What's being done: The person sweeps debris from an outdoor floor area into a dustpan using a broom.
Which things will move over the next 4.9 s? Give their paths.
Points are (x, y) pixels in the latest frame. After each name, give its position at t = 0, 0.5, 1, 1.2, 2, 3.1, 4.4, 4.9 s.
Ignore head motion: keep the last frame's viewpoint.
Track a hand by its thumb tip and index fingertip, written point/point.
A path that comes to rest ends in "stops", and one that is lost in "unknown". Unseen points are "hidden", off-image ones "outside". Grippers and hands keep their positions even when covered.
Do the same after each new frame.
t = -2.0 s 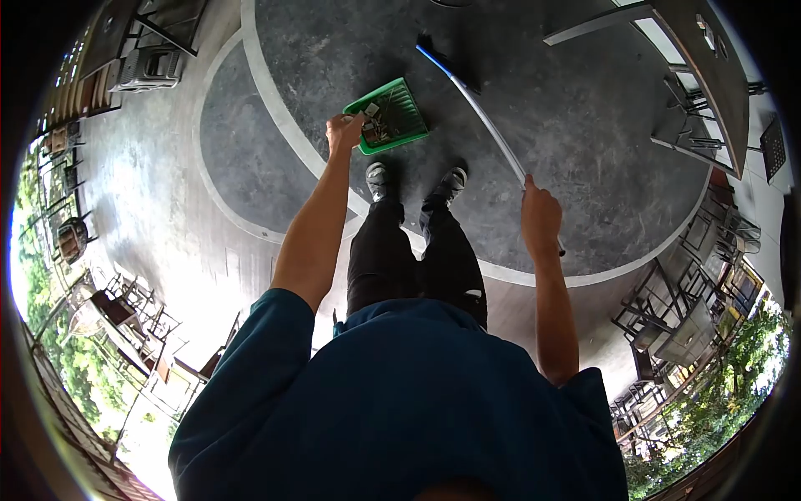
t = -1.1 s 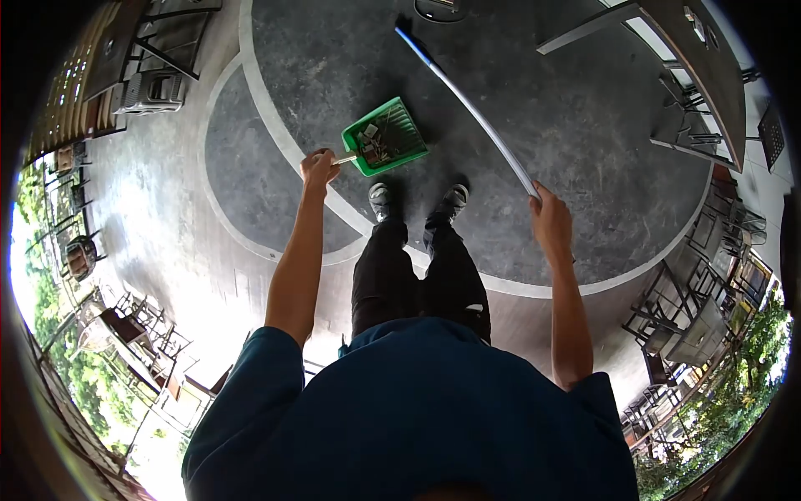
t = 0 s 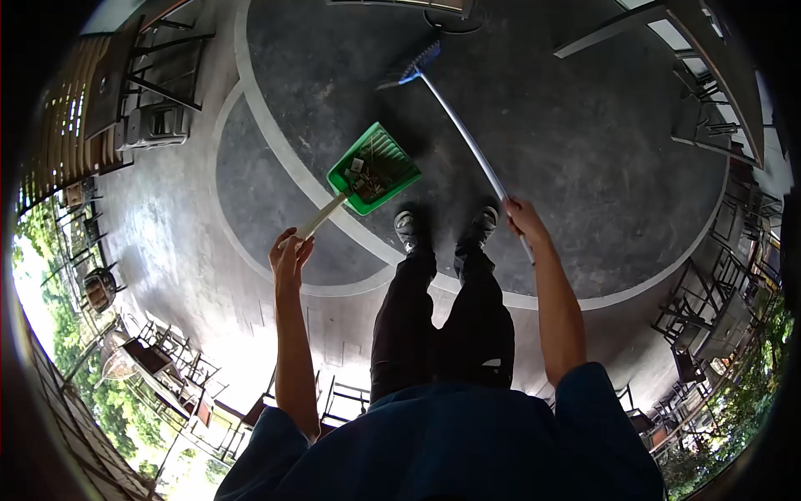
green long-handled dustpan: (373, 170) (383, 174) (396, 188) (408, 195) (445, 186) (463, 194) (431, 151) (427, 149)
blue broom with silver handle: (459, 127) (492, 186) (508, 180) (511, 216) (524, 206) (520, 251) (537, 282) (477, 248)
left hand: (297, 237)/(296, 229) (293, 236)/(292, 227) (299, 237)/(298, 225) (303, 241)/(302, 228) (315, 210)/(315, 198) (335, 173)/(338, 158) (375, 127)/(379, 119) (400, 119)/(400, 114)
right hand: (503, 200)/(502, 209) (516, 290)/(514, 289) (518, 248)/(513, 251) (518, 297)/(513, 296) (528, 283)/(527, 279) (496, 321)/(495, 318) (524, 344)/(530, 342) (477, 335)/(483, 329)

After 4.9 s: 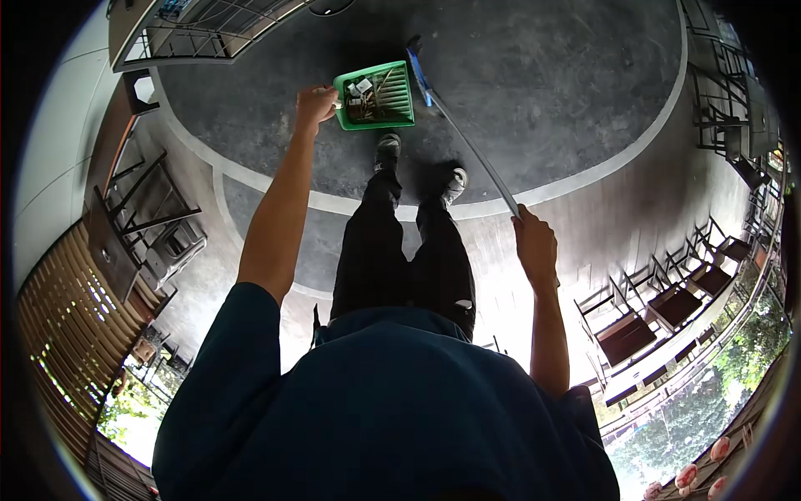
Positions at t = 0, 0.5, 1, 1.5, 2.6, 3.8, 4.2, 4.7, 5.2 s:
green long-handled dustpan: (374, 98) (370, 94) (370, 94) (366, 97) (368, 96) (512, 121) (595, 138) (643, 122) (677, 103)
blue broom with silver handle: (466, 142) (481, 113) (474, 122) (450, 120) (438, 127) (590, 220) (636, 232) (688, 203) (714, 170)
left hand: (335, 91)/(333, 89) (339, 88)/(337, 86) (340, 88)/(338, 86) (338, 87)/(335, 87) (341, 90)/(336, 87) (421, 119)/(417, 113) (526, 114)/(520, 114) (607, 96)/(599, 89) (658, 86)/(646, 78)
right hand: (519, 217)/(522, 209) (554, 209)/(557, 200) (524, 193)/(530, 184) (527, 202)/(529, 193) (511, 214)/(514, 204) (565, 299)/(558, 298) (612, 294)/(606, 295) (671, 262)/(665, 263) (708, 222)/(704, 224)

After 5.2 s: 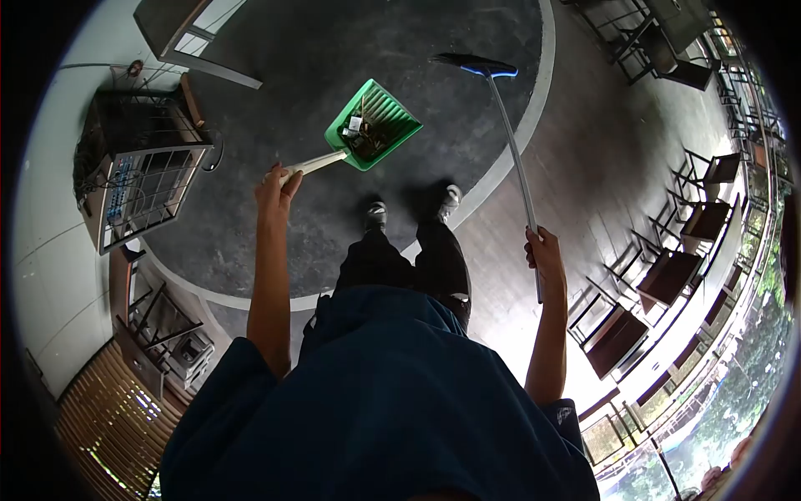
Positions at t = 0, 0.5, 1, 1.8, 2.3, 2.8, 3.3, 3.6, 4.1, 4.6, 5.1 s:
green long-handled dustpan: (372, 125) (412, 63) (421, 20) outside (444, 26) (438, 76) (438, 102) (447, 97) (468, 90) (498, 85) (495, 87)
blue broom with silver handle: (513, 144) (539, 45) outside outside outside (502, 30) (508, 35) (467, 13) (505, 36) (546, 37) (519, 24)
left hand: (283, 169)/(284, 164) (326, 124)/(322, 124) (369, 64)/(360, 67) (452, 48)/(438, 56) (460, 85)/(447, 94) (445, 144)/(432, 151) (446, 163)/(434, 170) (455, 159)/(444, 166) (485, 162)/(471, 169) (511, 161)/(498, 166) (502, 157)/(487, 162)
right hand: (529, 229)/(527, 234) (572, 104)/(577, 114) (572, 32)/(576, 39) outside outside (563, 62)/(553, 51) (572, 66)/(560, 55) (511, 31)/(504, 26) (565, 65)/(553, 53) (599, 64)/(589, 55) (563, 49)/(555, 43)

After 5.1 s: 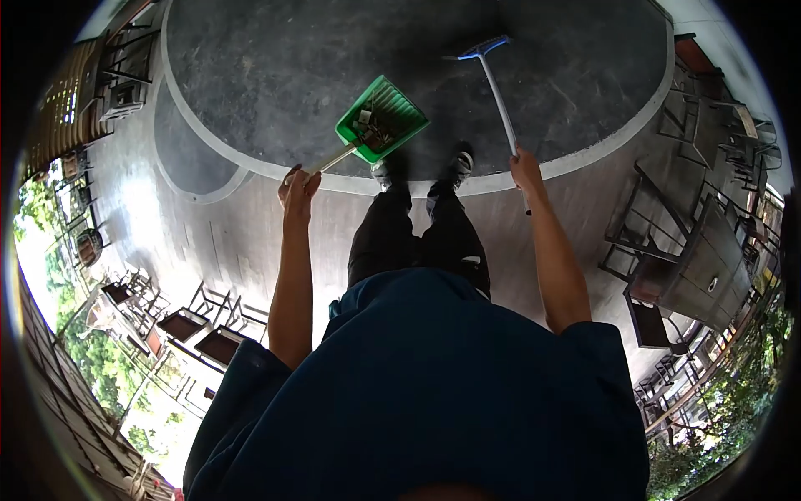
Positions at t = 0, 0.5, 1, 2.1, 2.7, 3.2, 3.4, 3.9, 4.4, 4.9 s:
green long-handled dustpan: (380, 120) (363, 121) (365, 120) (370, 121) (354, 123) (363, 123) (365, 122) (368, 124) (369, 123) (353, 127)
blue broom with silver handle: (499, 101) (483, 150) (527, 105) (500, 117) (468, 105) (482, 143) (485, 108) (496, 134) (495, 148) (439, 81)
left hand: (303, 171)/(301, 164) (296, 174)/(294, 167) (296, 172)/(293, 167) (291, 180)/(289, 173) (287, 187)/(284, 180) (291, 182)/(289, 174) (293, 183)/(290, 175) (296, 184)/(294, 177) (294, 177)/(291, 171) (283, 190)/(281, 183)
right hand: (510, 161)/(515, 150) (499, 225)/(502, 207) (536, 174)/(540, 164) (510, 199)/(516, 182) (496, 165)/(496, 156) (504, 230)/(507, 217) (506, 187)/(510, 170) (517, 208)/(521, 192) (513, 236)/(517, 221) (477, 136)/(478, 120)

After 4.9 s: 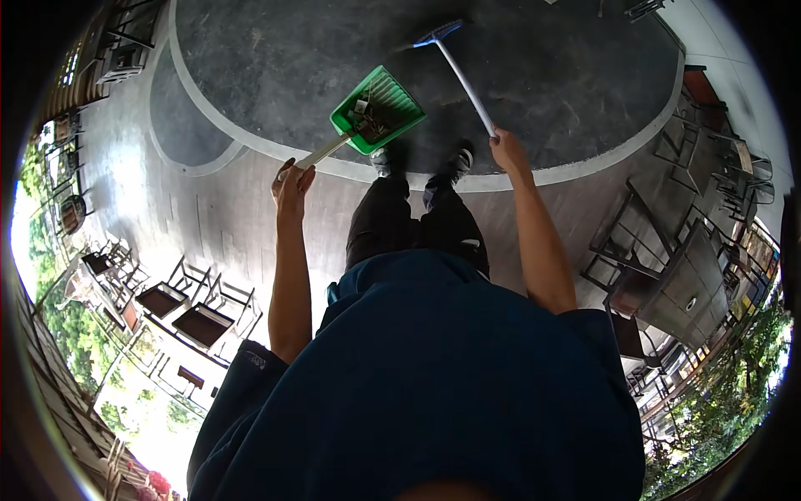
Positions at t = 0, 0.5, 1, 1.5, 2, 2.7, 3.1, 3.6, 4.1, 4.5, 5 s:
green long-handled dustpan: (376, 111) (352, 106) (363, 93) (414, 92) (415, 105) (406, 109) (404, 115) (402, 112) (411, 113) (409, 113) (404, 113)
blue broom with silver handle: (463, 80) (468, 151) (524, 132) (597, 145) (546, 169) (524, 108) (509, 154) (602, 162) (631, 161) (610, 149) (583, 144)
left hand: (297, 166)/(294, 159) (278, 156)/(278, 150) (285, 137)/(284, 132) (324, 148)/(317, 140) (326, 152)/(321, 144) (320, 153)/(315, 146) (318, 156)/(314, 148) (322, 144)/(319, 137) (343, 126)/(339, 121) (350, 124)/(347, 122) (363, 121)/(361, 117)
right hand: (492, 137)/(495, 123) (490, 232)/(494, 216) (522, 225)/(528, 214) (589, 182)/(591, 183) (535, 230)/(545, 215) (529, 172)/(534, 162) (515, 227)/(522, 210) (612, 244)/(620, 240) (649, 218)/(656, 213) (636, 197)/(641, 190) (619, 197)/(618, 191)

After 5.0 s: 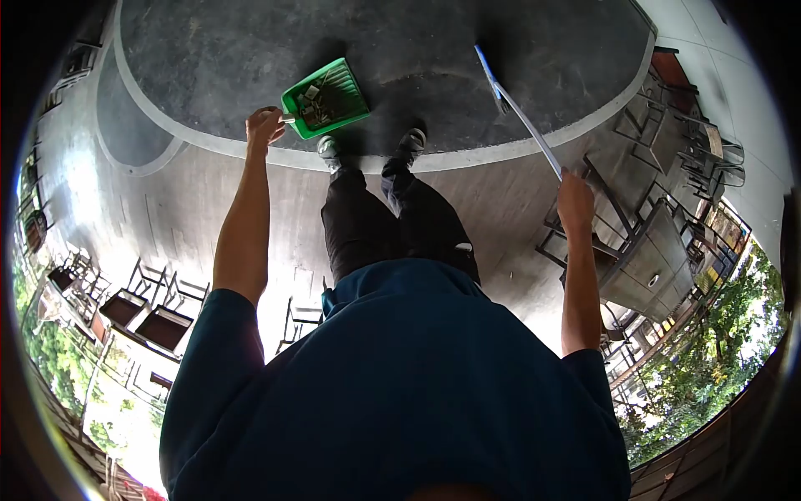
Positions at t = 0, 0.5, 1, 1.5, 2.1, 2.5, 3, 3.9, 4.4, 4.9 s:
green long-handled dustpan: (324, 99) (318, 103) (309, 106) (301, 105) (292, 104) (292, 103) (294, 103) (289, 102) (294, 98) (298, 99)
blue broom with silver handle: (526, 123) (463, 118) (397, 126) (427, 90) (357, 118) (382, 104) (394, 102) (342, 124) (438, 101) (352, 122)
left hand: (279, 112)/(279, 108) (280, 110)/(281, 108) (280, 111)/(281, 109) (265, 116)/(265, 113) (262, 110)/(263, 108) (263, 111)/(263, 109) (260, 114)/(260, 110) (250, 113)/(250, 110) stops
right hand: (568, 181)/(567, 174) (513, 185)/(515, 168) (476, 193)/(475, 174) (504, 172)/(505, 147) (432, 197)/(432, 176) (464, 194)/(466, 170) (453, 179)/(456, 160) (420, 208)/(420, 187) (479, 185)/(483, 162) (417, 198)/(419, 178)

